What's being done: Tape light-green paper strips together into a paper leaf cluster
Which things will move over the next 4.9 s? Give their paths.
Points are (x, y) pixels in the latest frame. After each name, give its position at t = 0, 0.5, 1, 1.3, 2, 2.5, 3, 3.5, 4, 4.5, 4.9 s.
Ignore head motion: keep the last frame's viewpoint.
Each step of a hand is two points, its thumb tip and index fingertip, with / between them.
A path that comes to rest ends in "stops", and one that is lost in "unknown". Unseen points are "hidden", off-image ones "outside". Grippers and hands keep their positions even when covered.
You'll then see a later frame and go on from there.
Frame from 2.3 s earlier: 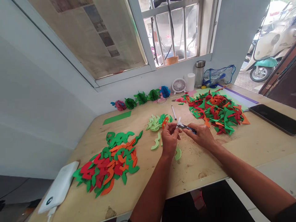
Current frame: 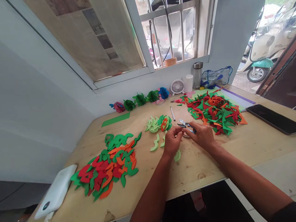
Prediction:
blue-handled wire cutters: (186, 127) (184, 130) (183, 132) (182, 131) (183, 132) (183, 133) (184, 130) (187, 130) stops
short piece of thin wire: hidden hidden hidden hidden (173, 127) (173, 128) (171, 126) (171, 127) (182, 129) (184, 129) (185, 128)
left hand: (183, 132)/(184, 129) (175, 129)/(176, 126) (174, 128)/(175, 125) (174, 129)/(175, 126) (174, 129)/(172, 122) (174, 129)/(171, 122) (171, 128)/(167, 121) (174, 128)/(170, 123) (182, 131)/(182, 129) (184, 132)/(185, 128) (184, 133)/(185, 128)
right hand: (184, 129)/(189, 129) (182, 132)/(186, 130) (181, 134)/(186, 132) (181, 134)/(186, 132) (181, 135)/(186, 134) (181, 136)/(186, 134) (183, 133)/(187, 132) (186, 131)/(190, 131) (185, 128)/(184, 130) (185, 128)/(188, 132) (185, 128)/(187, 131)

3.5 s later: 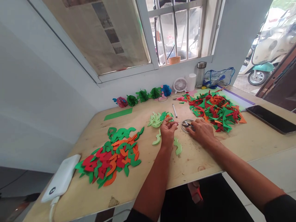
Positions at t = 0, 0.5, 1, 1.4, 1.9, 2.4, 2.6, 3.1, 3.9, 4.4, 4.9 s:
blue-handled wire cutters: (188, 126) (201, 132) stops
short piece of thin wire: (174, 122) (184, 124) (186, 124) (187, 123) (185, 122) (186, 122) hidden hidden hidden hidden hidden
left hand: (177, 123)/(173, 119) (184, 126)/(184, 124) (186, 127)/(187, 124) (187, 128)/(188, 124) (183, 127)/(184, 120) (176, 128)/(173, 119) (180, 137)/(176, 123) (175, 147)/(176, 129) (171, 136)/(172, 121) (172, 133)/(176, 121) (167, 127)/(164, 119)
right hand: (187, 127)/(191, 127) (187, 124)/(186, 125) (187, 123)/(190, 128) (188, 123)/(189, 126) (188, 124)/(190, 127) (188, 124)/(189, 125) (189, 123)/(188, 125) (188, 126)/(186, 126) (179, 125)/(179, 118) (173, 125)/(173, 118) (173, 124)/(173, 116)

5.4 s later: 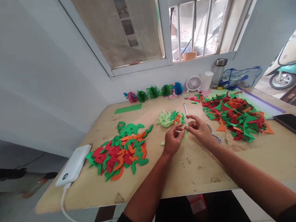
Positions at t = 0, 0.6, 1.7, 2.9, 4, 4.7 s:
short piece of thin wire: (185, 126) (186, 124) (185, 127) (186, 130) stops
left hand: (185, 131)/(184, 126) (185, 133)/(184, 125) (183, 135)/(185, 128) (184, 136)/(187, 132) (184, 134)/(187, 137) (184, 135)/(187, 137)
right hand: (185, 128)/(185, 118) (187, 124)/(187, 118) (188, 129)/(188, 132) stops

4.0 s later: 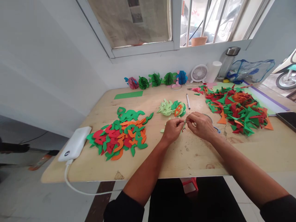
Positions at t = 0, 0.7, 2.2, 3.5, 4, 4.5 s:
light-green wavy paper strip: (184, 124) (184, 123) (183, 124) (184, 127) (186, 130) (182, 123)
left hand: (184, 123)/(188, 126) (185, 124)/(187, 126) (187, 119)/(188, 123) (188, 120)/(187, 126) (190, 123)/(189, 128) (182, 117)/(182, 120)

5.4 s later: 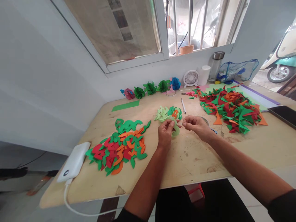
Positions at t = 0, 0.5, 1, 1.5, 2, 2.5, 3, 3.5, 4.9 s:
light-green wavy paper strip: (176, 128) (178, 129) (180, 126) (180, 122) (180, 125) (181, 125) (180, 125) (180, 124) (177, 120)
left hand: (176, 121)/(177, 124) (177, 122)/(177, 125) (179, 124)/(179, 126) (180, 125)/(180, 125) (180, 125)/(180, 126) (180, 126)/(181, 126) (180, 126)/(181, 127) (180, 126)/(181, 127) (178, 124)/(177, 125)
right hand: (182, 124)/(184, 126) (179, 129)/(181, 132) (181, 125)/(183, 128) (182, 124)/(184, 127) (182, 125)/(184, 128) (182, 125)/(184, 128) (183, 125)/(184, 129) (182, 124)/(184, 129) (196, 114)/(194, 116)

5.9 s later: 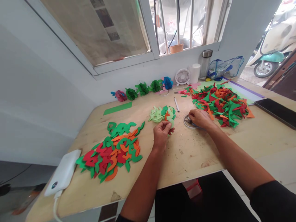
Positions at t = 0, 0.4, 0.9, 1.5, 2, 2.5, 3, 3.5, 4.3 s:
light-green wavy paper strip: (170, 119) (171, 119) (173, 119) (199, 133) (202, 135) (202, 135) (202, 135) (202, 136) (178, 118)
left hand: (172, 124)/(171, 125) (172, 124)/(171, 125) (174, 125)/(174, 126) (193, 137)/(195, 137) (194, 137)/(196, 138) (194, 137)/(196, 139) (194, 138)/(196, 139) (194, 138)/(196, 139) (179, 122)/(178, 124)
right hand: (190, 116)/(189, 117) (190, 116)/(190, 117) (189, 116)/(189, 117) (189, 116)/(189, 118) (190, 116)/(190, 118) (190, 116)/(190, 117) (190, 115)/(190, 117) (190, 115)/(190, 116) (190, 107)/(190, 109)

